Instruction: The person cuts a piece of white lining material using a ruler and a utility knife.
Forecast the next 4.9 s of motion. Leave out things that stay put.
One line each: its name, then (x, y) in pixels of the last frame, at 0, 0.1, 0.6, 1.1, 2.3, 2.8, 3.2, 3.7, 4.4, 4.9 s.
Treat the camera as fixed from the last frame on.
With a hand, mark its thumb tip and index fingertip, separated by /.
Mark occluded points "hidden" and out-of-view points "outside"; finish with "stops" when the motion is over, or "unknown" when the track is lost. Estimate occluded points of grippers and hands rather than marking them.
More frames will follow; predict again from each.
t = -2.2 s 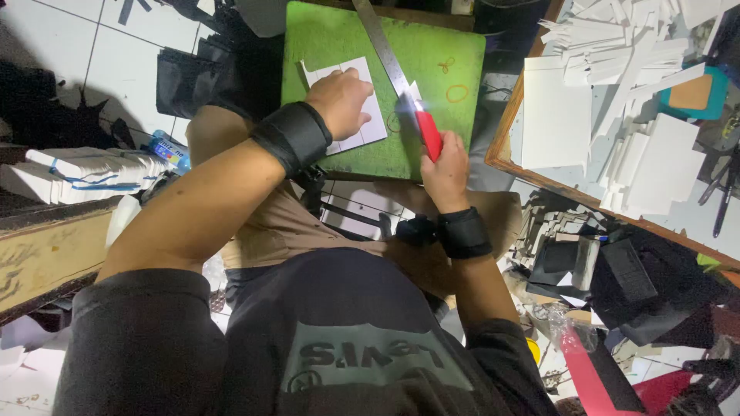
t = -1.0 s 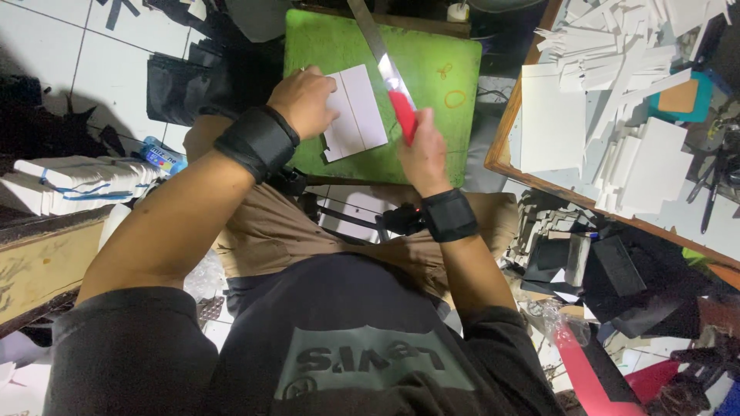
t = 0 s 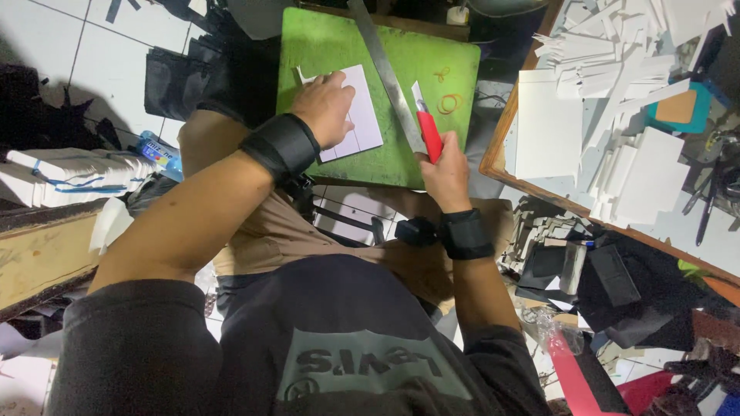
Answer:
red utility knife: (427, 127) (420, 134) (400, 155) (385, 165) (374, 179) (375, 179) (373, 179) (372, 182) stops
steel ruler: (388, 79) (386, 81) (361, 102) stops
left hand: (350, 127)/(345, 103) (349, 127)/(343, 103) (348, 129)/(342, 103) (350, 129)/(344, 103) (346, 129)/(348, 85) stops
right hand: (418, 155)/(437, 142) (418, 157)/(433, 148) (393, 174)/(393, 167) (387, 181)/(392, 164) (378, 199)/(386, 159) stops

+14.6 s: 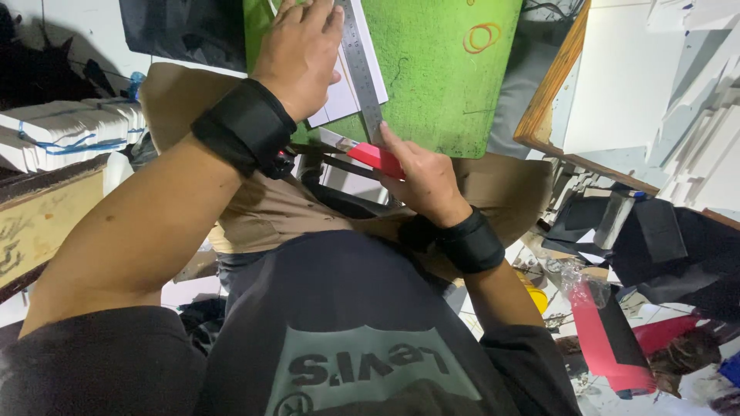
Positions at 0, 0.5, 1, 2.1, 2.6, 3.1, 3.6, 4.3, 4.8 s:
red utility knife: (367, 154) (368, 152) (367, 154) (366, 153) (366, 155) (367, 155) (366, 153) (375, 156) (405, 86)
steel ruler: (357, 59) (358, 58) (357, 60) (355, 52) (355, 53) (356, 58) (356, 60) (356, 54) (353, 41)
left hand: (335, 76)/(338, 10) (335, 74)/(338, 7) (334, 76)/(337, 10) (338, 79)/(337, 11) (337, 81)/(338, 11) (337, 77)/(338, 9) (332, 73)/(334, 9) (365, 96)/(335, 22) (357, 98)/(346, 54)
right hand: (385, 177)/(381, 122) (385, 175)/(383, 121) (384, 175)/(382, 123) (384, 178)/(382, 123) (385, 177)/(382, 124) (384, 175)/(382, 124) (383, 176)/(381, 123) (385, 179)/(387, 131) (411, 124)/(416, 70)

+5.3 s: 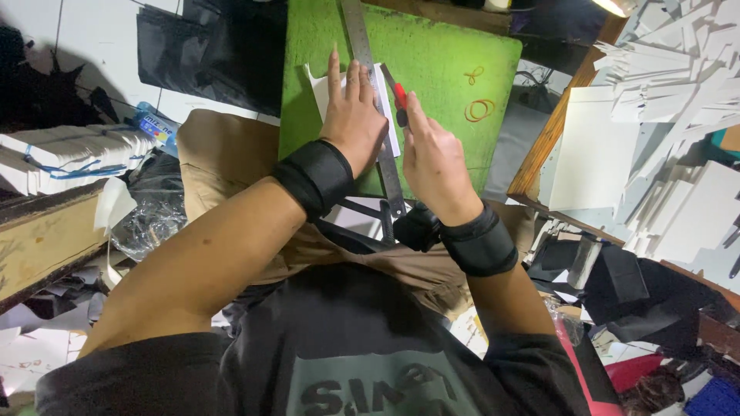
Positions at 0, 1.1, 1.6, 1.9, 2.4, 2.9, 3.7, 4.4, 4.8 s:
red utility knife: (400, 99) (402, 140) (414, 192) (423, 131) (391, 90) (400, 134) (410, 106) (402, 137) (417, 185)
steel ruler: (373, 102) (379, 110) (383, 113) (377, 104) (371, 100) (379, 108) (377, 102) (382, 106) (384, 107)
left hand: (372, 119)/(368, 93) (371, 138)/(363, 114) (379, 142)/(370, 100) (374, 147)/(364, 114) (378, 148)/(367, 82) (376, 142)/(368, 106) (377, 147)/(363, 111) (374, 140)/(369, 109) (377, 145)/(369, 106)
right hand: (410, 135)/(412, 91) (413, 175)/(410, 135) (427, 230)/(423, 189) (432, 169)/(433, 122) (405, 123)/(400, 78) (412, 172)/(405, 127) (420, 149)/(420, 98) (418, 177)/(411, 135) (436, 226)/(426, 184)

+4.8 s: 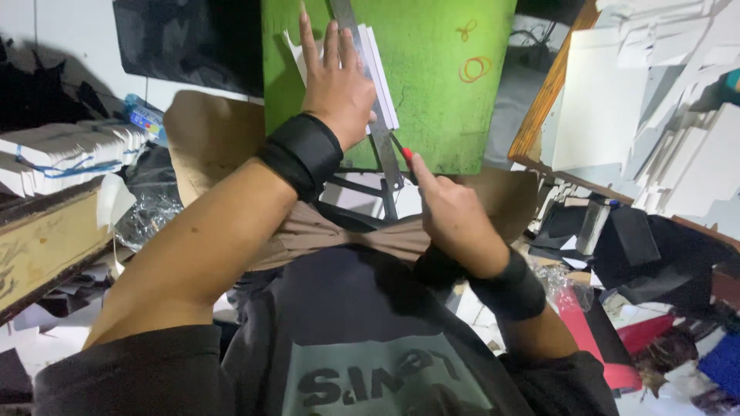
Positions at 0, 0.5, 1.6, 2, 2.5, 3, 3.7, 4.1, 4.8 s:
red utility knife: (408, 157) (375, 50) (387, 46) (376, 50) (411, 152) (377, 44) (420, 129) (471, 113) (495, 128)
steel ruler: (369, 79) (360, 78) (362, 70) (365, 72) (370, 74) (361, 64) (391, 78) (451, 64) (503, 76)
white lining piece with ruled lines: (340, 83) (335, 91) (334, 83) (334, 82) (339, 79) (332, 84) (351, 89) (363, 95) (404, 129)
left hand: (365, 119)/(353, 78) (373, 127)/(353, 49) (371, 117)/(352, 51) (370, 118)/(353, 51) (366, 115)/(353, 66) (368, 104)/(353, 48) (381, 102)/(363, 42) (359, 92)/(341, 24) (369, 111)/(364, 103)
right hand: (431, 199)/(417, 156) (396, 93)/(384, 38) (400, 94)/(397, 36) (391, 96)/(381, 45) (429, 192)/(419, 148) (395, 92)/(386, 39) (398, 182)/(424, 123) (455, 161)/(477, 112) (454, 154)/(474, 123)

